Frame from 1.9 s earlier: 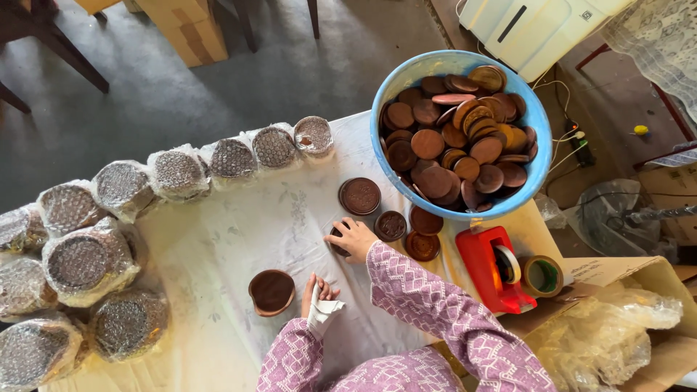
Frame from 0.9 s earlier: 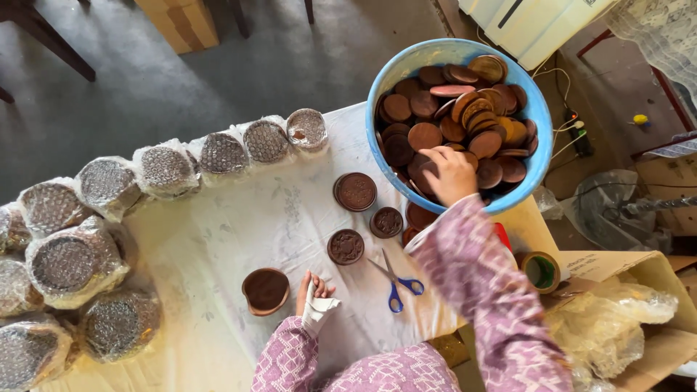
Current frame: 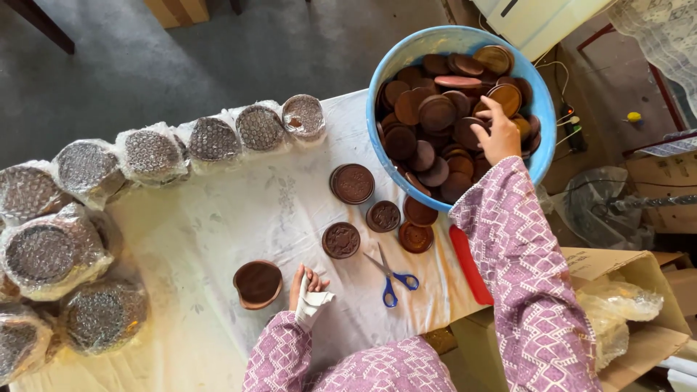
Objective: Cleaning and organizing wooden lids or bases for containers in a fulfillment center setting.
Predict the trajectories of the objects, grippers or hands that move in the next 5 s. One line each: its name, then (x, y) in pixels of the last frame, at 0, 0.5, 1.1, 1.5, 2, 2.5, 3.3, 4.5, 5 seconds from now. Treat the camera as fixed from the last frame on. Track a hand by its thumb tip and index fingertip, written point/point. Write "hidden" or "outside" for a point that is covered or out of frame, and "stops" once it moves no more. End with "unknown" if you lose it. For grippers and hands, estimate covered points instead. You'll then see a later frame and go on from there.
engraved brown wooden lid: (470, 133) (482, 149) (348, 213) (343, 239) (338, 245) (341, 239) (351, 232) stops
right hand: (471, 126)/(481, 102) (492, 136)/(494, 128) (360, 207)/(354, 198) (349, 229)/(349, 218) (339, 269)/(323, 229) (344, 265)/(327, 228) (450, 180)/(457, 159) (443, 181)/(449, 170) (476, 149)/(467, 153)

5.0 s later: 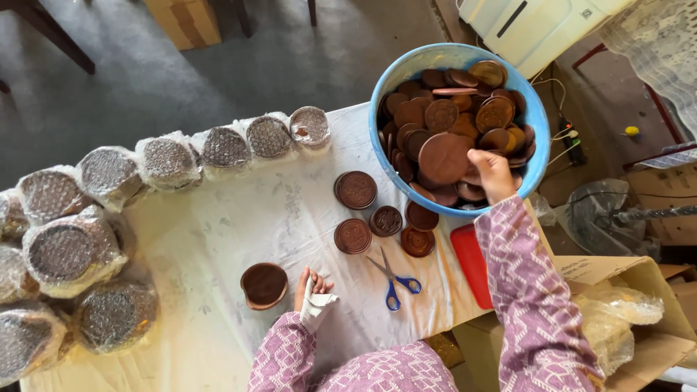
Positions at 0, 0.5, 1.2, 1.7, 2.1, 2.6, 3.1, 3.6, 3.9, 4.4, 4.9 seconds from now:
white wiping cloth: (315, 304) (317, 306) (314, 304) (314, 303) (314, 303) (316, 303) (321, 303) (378, 276) (390, 285) (375, 278) (328, 283)
engraved brown wooden lid: (352, 235) (352, 235) (352, 235) (352, 235) (352, 235) (352, 235) (352, 235) (352, 235) (352, 238) (338, 279) (316, 310)
reddish-brown wooden lid: (444, 158) (356, 191) (354, 186) (354, 186) (354, 186) hidden hidden hidden hidden hidden hidden
reddish-brown wooden lid: hidden hidden hidden (449, 166) (424, 181) (353, 192) (357, 204) stops
left hand: (306, 267)/(313, 280) (307, 269)/(314, 281) (305, 266)/(313, 279) (305, 267)/(312, 279) (305, 266)/(312, 278) (307, 267)/(314, 279) (309, 267)/(319, 279) (356, 250)/(340, 235) (363, 258)/(348, 224) (352, 288)/(336, 269) (275, 313)/(291, 293)
right hand: (471, 152)/(463, 157) (369, 204)/(364, 195) (454, 194)/(454, 186) (459, 174)/(464, 168) (447, 185)/(441, 193) (376, 199)/(374, 203) (366, 279)/(363, 275) (382, 285)/(379, 272) (396, 287)/(392, 279) (385, 285)/(379, 280) (338, 287)/(334, 273)

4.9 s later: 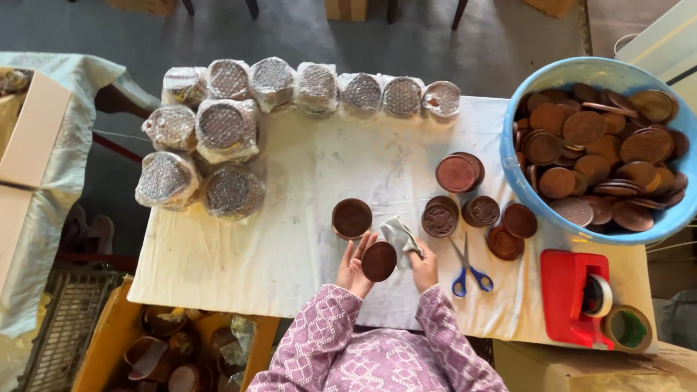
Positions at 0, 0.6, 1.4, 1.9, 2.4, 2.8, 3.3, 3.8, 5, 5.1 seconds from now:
white wiping cloth: (400, 241) (361, 247) (366, 228) (369, 228) (374, 219) (376, 221) (373, 223) (365, 227) (377, 243) (392, 235)
engraved brown wooden lid: (379, 261) (381, 237) hidden hidden hidden hidden hidden hidden hidden hidden
left hand: (350, 242)/(368, 232) (353, 223)/(377, 213) (359, 232)/(387, 225) (366, 233)/(389, 224) (356, 216)/(384, 211) (368, 225)/(389, 210) (361, 221)/(389, 214) (363, 217)/(393, 204) (345, 221)/(378, 206) (364, 232)/(387, 208)
right hand: (408, 248)/(407, 235) (377, 265)/(361, 245) (362, 256)/(364, 228) (361, 250)/(366, 219) (364, 242)/(369, 211) (369, 243)/(371, 211) (365, 243)/(372, 209) (364, 240)/(373, 206) (381, 252)/(386, 221) (400, 238)/(393, 220)

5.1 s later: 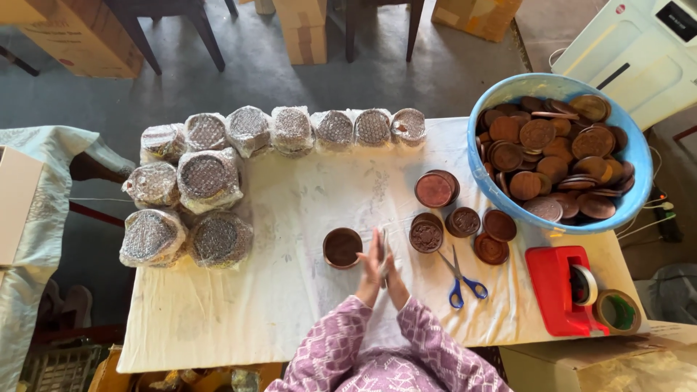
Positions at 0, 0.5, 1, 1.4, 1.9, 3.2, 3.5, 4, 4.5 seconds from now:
white wiping cloth: (383, 253) (403, 261) (393, 238) (371, 267) (374, 259) (377, 260) (394, 239) (396, 255) (385, 261)
engraved brown wooden lid: hidden (379, 256) (385, 257) (385, 249) hidden hidden (397, 256) (382, 256) (401, 259)
left hand: (356, 254)/(374, 227) (356, 236)/(374, 227) (371, 249)/(383, 242) (365, 246)/(386, 236) (342, 243)/(381, 236) (350, 244)/(384, 233) (415, 279)/(396, 241) (369, 244)/(376, 234) (364, 250)/(389, 243)
right hand: (391, 254)/(381, 238) (399, 250)/(396, 248) (401, 243)/(394, 224) (370, 280)/(368, 258) (377, 272)/(380, 238) (380, 266)/(386, 237) (400, 258)/(398, 237) (404, 255)/(393, 254) (383, 275)/(373, 257)

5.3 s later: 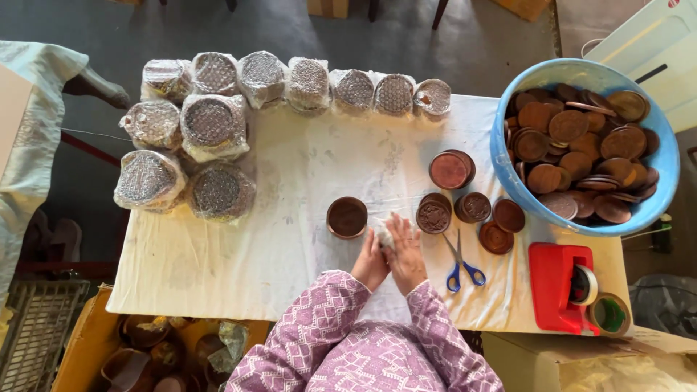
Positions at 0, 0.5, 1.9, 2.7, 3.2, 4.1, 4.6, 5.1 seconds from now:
white wiping cloth: (384, 236) (404, 213) (370, 245) (388, 221) (400, 247) (400, 237) (372, 248) (394, 239)
engraved brown wooden lid: (402, 241) (401, 238) (384, 232) (408, 241) (383, 241) (380, 240) (388, 237) (386, 248)
left hand: (367, 229)/(390, 228) (400, 254)/(396, 222) (349, 218)/(385, 210) (424, 263)/(410, 218) (393, 257)/(385, 215) (375, 233)/(380, 219) (353, 222)/(385, 219) (408, 265)/(391, 230)
right hand: (387, 246)/(389, 219) (415, 229)/(396, 219) (367, 263)/(365, 234) (416, 241)/(408, 219) (404, 243)/(395, 237) (405, 247)/(400, 223) (359, 272)/(365, 237) (403, 239)/(390, 230)

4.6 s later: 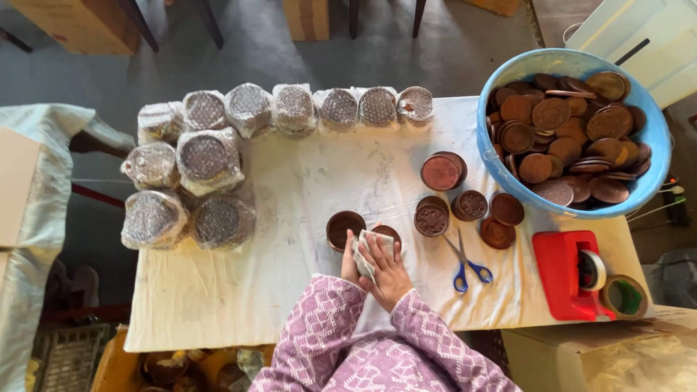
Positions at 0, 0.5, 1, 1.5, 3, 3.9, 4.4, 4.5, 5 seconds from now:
white wiping cloth: (368, 254) (390, 243) (390, 251) (380, 244) (422, 230) (385, 254) (402, 251) (403, 253) (379, 259)
engraved brown wooden lid: (383, 242) (384, 252) (384, 262) (376, 255) (392, 251) (379, 243) (379, 247) (376, 248) (381, 238)
left hand: (347, 231)/(379, 224) (405, 267)/(386, 234) (371, 243)/(386, 234) (365, 239)/(395, 234) (383, 241)/(395, 230) (349, 234)/(377, 221) (384, 250)/(366, 222) (379, 243)/(351, 221) (352, 228)/(388, 227)
right hand: (359, 279)/(361, 244) (399, 241)/(386, 234) (401, 252)/(394, 234) (381, 255)/(380, 230) (424, 235)/(422, 234) (380, 262)/(379, 237) (396, 248)/(394, 243) (396, 247)/(392, 244) (380, 267)/(380, 240)

